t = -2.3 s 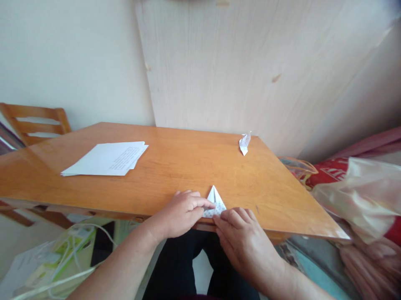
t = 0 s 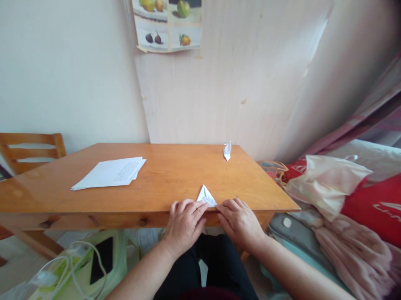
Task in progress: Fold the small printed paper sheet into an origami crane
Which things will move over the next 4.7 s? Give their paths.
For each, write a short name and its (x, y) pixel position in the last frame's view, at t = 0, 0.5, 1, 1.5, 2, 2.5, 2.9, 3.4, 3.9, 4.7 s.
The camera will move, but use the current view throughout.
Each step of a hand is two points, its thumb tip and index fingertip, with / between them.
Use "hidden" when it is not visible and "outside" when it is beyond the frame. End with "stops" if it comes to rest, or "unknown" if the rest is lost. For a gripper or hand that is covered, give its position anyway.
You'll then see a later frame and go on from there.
small folded printed paper sheet: (206, 197) (206, 197) (207, 197) (206, 196) (206, 197) (205, 199) (199, 190) (201, 189) (200, 191) (199, 193)
left hand: (203, 219)/(209, 206) (208, 222)/(207, 204) (207, 213)/(206, 203) (198, 202)/(201, 188) (194, 205)/(198, 206) (197, 209)/(200, 211) (196, 196)/(195, 202) (197, 198)/(196, 203) (194, 200)/(196, 192) (194, 200)/(195, 197)
right hand: (220, 217)/(215, 210) (218, 217)/(216, 205) (216, 215)/(213, 208) (220, 201)/(211, 192) (216, 201)/(209, 200) (213, 199)/(211, 199) (208, 195)/(206, 196) (203, 197)/(201, 183) (206, 187)/(200, 177) (197, 188)/(199, 184)

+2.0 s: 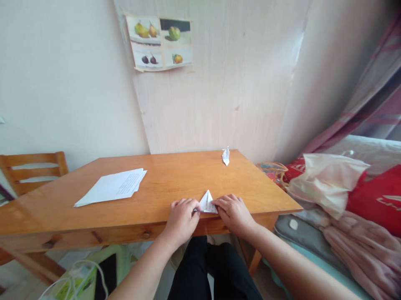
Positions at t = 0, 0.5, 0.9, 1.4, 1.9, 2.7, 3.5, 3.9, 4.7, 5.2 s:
small folded printed paper sheet: (207, 203) (207, 205) (201, 197) (202, 196) (202, 198) (201, 200) (204, 201) (208, 200) (207, 207) (206, 209)
left hand: (197, 213)/(200, 213) (200, 217)/(203, 219) (198, 204)/(197, 209) (199, 206)/(198, 211) (197, 208)/(198, 200) (196, 208)/(197, 205) (196, 207)/(200, 202) (200, 208)/(201, 201) (202, 205)/(204, 201) (199, 207)/(203, 193)
right hand: (218, 207)/(211, 206) (215, 205)/(213, 205) (209, 201)/(208, 203) (205, 203)/(202, 190) (207, 194)/(201, 184) (199, 196)/(200, 191) (213, 193)/(203, 185) (221, 197)/(207, 190) (221, 204)/(215, 193) (213, 195)/(203, 185)

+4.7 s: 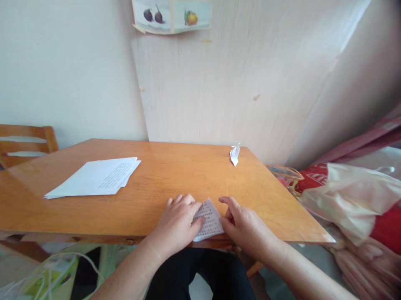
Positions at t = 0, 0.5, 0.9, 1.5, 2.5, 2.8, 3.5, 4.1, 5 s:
small folded printed paper sheet: (209, 221) (207, 224) (206, 217) (207, 216) (206, 215) (205, 215) (204, 217) (204, 213) (203, 210)
left hand: (202, 218)/(204, 211) (198, 219)/(205, 202) (189, 214)/(200, 208) (196, 222)/(199, 215) (204, 228)/(197, 212) (201, 223)/(197, 209) (186, 215)/(196, 206) (190, 214)/(194, 203) (183, 197)/(187, 198)
right hand: (226, 219)/(219, 203) (218, 205)/(205, 190) (222, 205)/(216, 206) (226, 219)/(214, 213) (220, 212)/(216, 214) (220, 207)/(220, 213) (216, 210)/(207, 205) (209, 198)/(213, 201) (208, 199)/(216, 204)

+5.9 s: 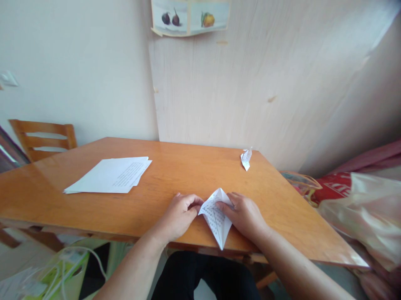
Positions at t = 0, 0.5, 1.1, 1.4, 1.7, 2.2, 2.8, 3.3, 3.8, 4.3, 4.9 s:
right hand: (219, 203)/(225, 208) (219, 203)/(225, 208) (218, 203)/(222, 207) (218, 203)/(224, 208) (219, 204)/(227, 210) (220, 206)/(224, 210) (216, 201)/(212, 201) (220, 194)/(215, 197) (227, 189)/(224, 191) (236, 207)/(234, 212) (230, 206)/(228, 211)

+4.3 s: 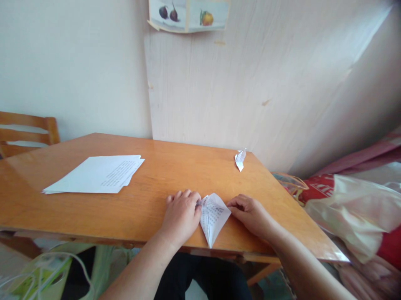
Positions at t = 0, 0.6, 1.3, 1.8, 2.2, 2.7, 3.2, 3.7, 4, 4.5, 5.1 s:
small folded printed paper sheet: (213, 217) (211, 211) (209, 213) (206, 212) (207, 207) (208, 206) (206, 209) (208, 209) stops
left hand: (199, 206)/(200, 205) (197, 206)/(198, 201) (199, 206)/(200, 208) (205, 201)/(203, 212) (201, 208)/(205, 210) (196, 211)/(207, 208) stops
right hand: (230, 208)/(228, 212) (225, 206)/(223, 211) (220, 206)/(221, 208) (218, 211)/(222, 215) (217, 214)/(221, 221) (232, 194)/(224, 187) (220, 206)/(214, 208) (224, 205)/(218, 205) (224, 202)/(218, 201) (226, 187)/(223, 187) (230, 199)/(231, 198)

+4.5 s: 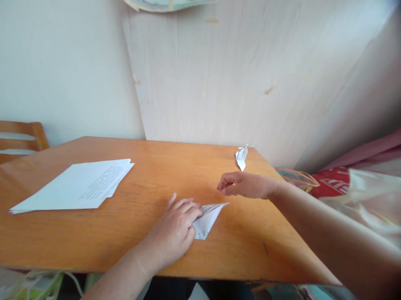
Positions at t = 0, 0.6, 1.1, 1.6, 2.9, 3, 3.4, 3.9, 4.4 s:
small folded printed paper sheet: (205, 221) (206, 220) (206, 221) (205, 219) (204, 233) stops
left hand: (187, 226)/(204, 219) (188, 226)/(204, 218) (188, 225)/(204, 217) (191, 226)/(203, 221) (205, 195)/(210, 188) (204, 195)/(209, 189) (203, 194)/(208, 191) (204, 193)/(206, 194) (205, 192)/(205, 194)
right hand: (225, 195)/(221, 194) (230, 210)/(232, 207) (229, 210)/(230, 208) (235, 212)/(241, 220) (210, 242)/(204, 240) (211, 241)/(204, 242) (211, 243)/(204, 243) (212, 245)/(203, 242) (212, 243)/(206, 247)

